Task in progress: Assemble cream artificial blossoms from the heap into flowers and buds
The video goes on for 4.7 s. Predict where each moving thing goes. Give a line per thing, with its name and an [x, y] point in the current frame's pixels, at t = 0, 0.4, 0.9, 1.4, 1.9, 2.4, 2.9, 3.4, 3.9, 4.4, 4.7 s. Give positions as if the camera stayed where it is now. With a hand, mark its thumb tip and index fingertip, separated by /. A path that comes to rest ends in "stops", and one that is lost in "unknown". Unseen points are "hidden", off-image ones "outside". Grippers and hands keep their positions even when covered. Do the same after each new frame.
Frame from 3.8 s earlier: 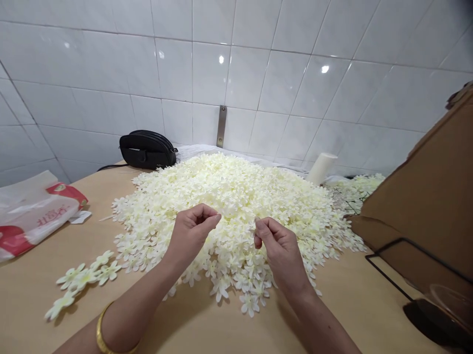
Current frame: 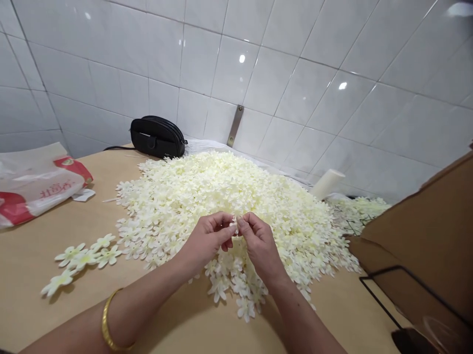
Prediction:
small cream blossom: [235, 224] [239, 233] [239, 230] [240, 231] [243, 230] [244, 228] [243, 233] [244, 232] [244, 230] [239, 228] [240, 226]
left hand: [240, 227]/[240, 231] [241, 230]/[233, 237] [246, 236]/[242, 232] [239, 225]/[228, 240] [242, 224]/[232, 241] [241, 233]/[235, 234] [242, 237]/[236, 235] [241, 229]/[237, 235] [242, 233]/[236, 239] [231, 226]/[223, 231] [237, 226]/[232, 230]
right hand: [238, 218]/[242, 234] [243, 225]/[245, 243] [248, 232]/[240, 232] [253, 231]/[245, 227] [245, 232]/[243, 245] [261, 225]/[256, 235] [264, 223]/[258, 225] [253, 228]/[251, 238] [252, 228]/[250, 237] [253, 226]/[250, 233] [269, 218]/[254, 223]

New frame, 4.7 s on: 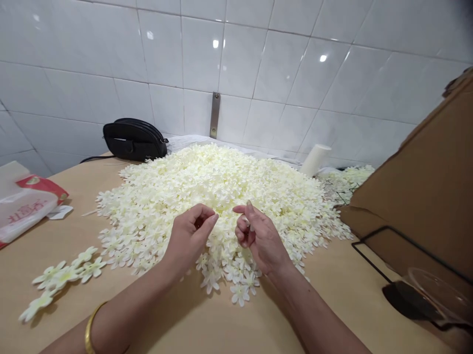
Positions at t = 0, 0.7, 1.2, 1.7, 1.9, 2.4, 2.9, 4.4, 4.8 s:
small cream blossom: [222, 216] [220, 222] [221, 223] [222, 229] [228, 222] [229, 220] [228, 222] [221, 223] [225, 228]
left hand: [218, 217]/[215, 222] [227, 224]/[222, 230] [224, 218]/[218, 236] [224, 216]/[220, 238] [221, 210]/[221, 229] [227, 222]/[220, 235] [227, 225]/[222, 230] [215, 224]/[217, 211] [224, 220]/[225, 224]
right hand: [248, 203]/[236, 211] [224, 222]/[218, 225] [224, 222]/[221, 232] [228, 218]/[231, 232] [233, 214]/[235, 228] [230, 220]/[234, 232] [236, 213]/[236, 227] [234, 217]/[235, 230] [233, 218]/[233, 232]

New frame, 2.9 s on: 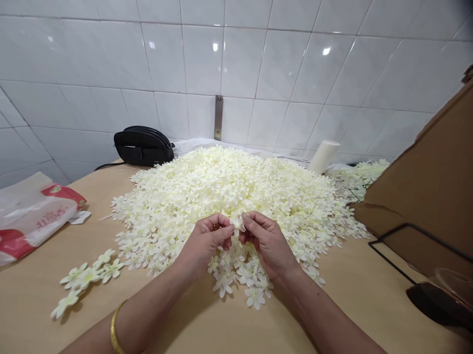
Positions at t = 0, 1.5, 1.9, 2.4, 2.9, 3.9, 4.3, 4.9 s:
small cream blossom: [237, 223] [231, 224] [235, 229] [230, 226] [232, 232] [233, 228] stops
left hand: [237, 227]/[231, 231] [225, 226]/[226, 212] [233, 221]/[235, 226] [227, 223]/[226, 217] [235, 229]/[232, 218] [234, 220]/[230, 235] [236, 231]/[231, 235] [235, 222]/[234, 234]
right hand: [246, 214]/[245, 228] [243, 218]/[245, 231] [243, 219]/[243, 233] [239, 224]/[237, 231] [235, 226]/[236, 232] [236, 226]/[238, 234] [234, 227]/[228, 230] [240, 221]/[242, 234]

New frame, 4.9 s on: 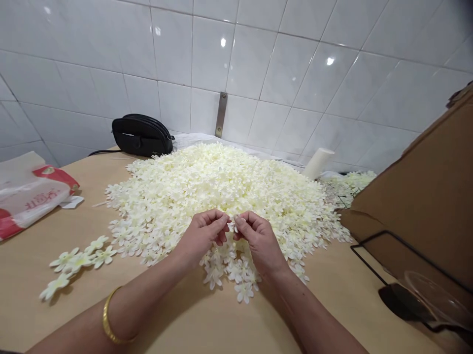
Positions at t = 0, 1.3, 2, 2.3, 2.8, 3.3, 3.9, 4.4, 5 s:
cream flower with yellow centre: [78, 262] [78, 262] [78, 262] [78, 262] [78, 262] [78, 262] hidden hidden [190, 233]
left hand: [232, 216]/[230, 228] [220, 208]/[215, 216] [232, 221]/[226, 228] [224, 214]/[220, 214] [260, 270]/[259, 241] [253, 272]/[244, 227] [120, 254]/[121, 226] [104, 269]/[107, 254] [191, 229]/[190, 235]
right hand: [237, 216]/[238, 229] [241, 212]/[243, 227] [237, 216]/[241, 232] [245, 215]/[239, 210] [257, 208]/[251, 201] [258, 210]/[254, 205] [255, 212]/[251, 207] [253, 212]/[247, 212] [261, 208]/[249, 210]

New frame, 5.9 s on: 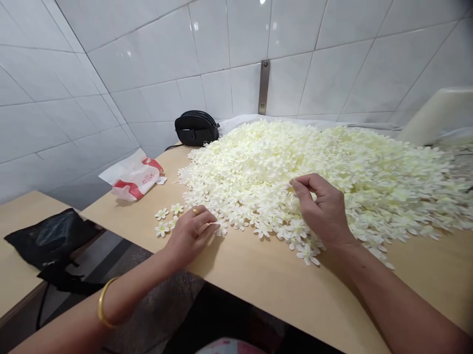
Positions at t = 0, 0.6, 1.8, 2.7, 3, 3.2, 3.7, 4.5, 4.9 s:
cream flower with yellow centre: [220, 227] hidden hidden [285, 279] [292, 285] [292, 285] [293, 284] [295, 282] [289, 277]
left hand: [218, 223]/[218, 226] [224, 219]/[229, 226] [221, 178]/[225, 178] [253, 291]/[265, 291] [279, 315]/[300, 291] [316, 335]/[333, 292] [316, 302]/[328, 271] [257, 265]/[266, 262] [267, 279]/[275, 272]
right hand: [296, 184]/[294, 190] [298, 184]/[296, 189] [297, 183]/[295, 189] [302, 311]/[284, 292] [313, 323]/[292, 283] [295, 314]/[284, 277] [281, 293]/[282, 254] [318, 322]/[296, 273] [302, 320]/[286, 274]

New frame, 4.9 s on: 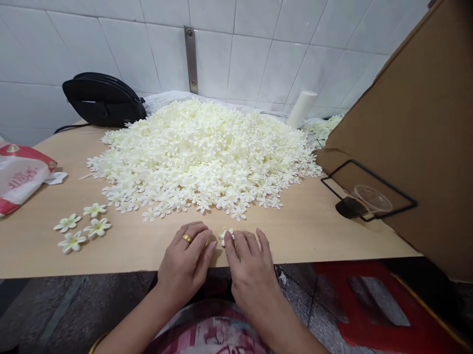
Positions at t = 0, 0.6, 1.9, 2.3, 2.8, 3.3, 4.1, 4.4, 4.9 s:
cream flower with yellow centre: [226, 236] [228, 235] [213, 166] [220, 167] [219, 172] [220, 166] [212, 165] [218, 169] [218, 174]
left hand: [210, 244]/[215, 236] [212, 248]/[216, 244] [210, 156]/[210, 174] [220, 169]/[220, 168] [220, 174]/[217, 176] [221, 167]/[221, 168] [219, 167]/[213, 170] [215, 163]/[215, 169] [217, 169]/[216, 163]
right hand: [237, 261]/[225, 235] [233, 244]/[230, 234] [219, 169]/[215, 171] [224, 166]/[223, 171] [222, 173]/[224, 176] [222, 167]/[225, 170] [221, 168]/[220, 171] [222, 173]/[219, 155] [219, 177]/[211, 168]

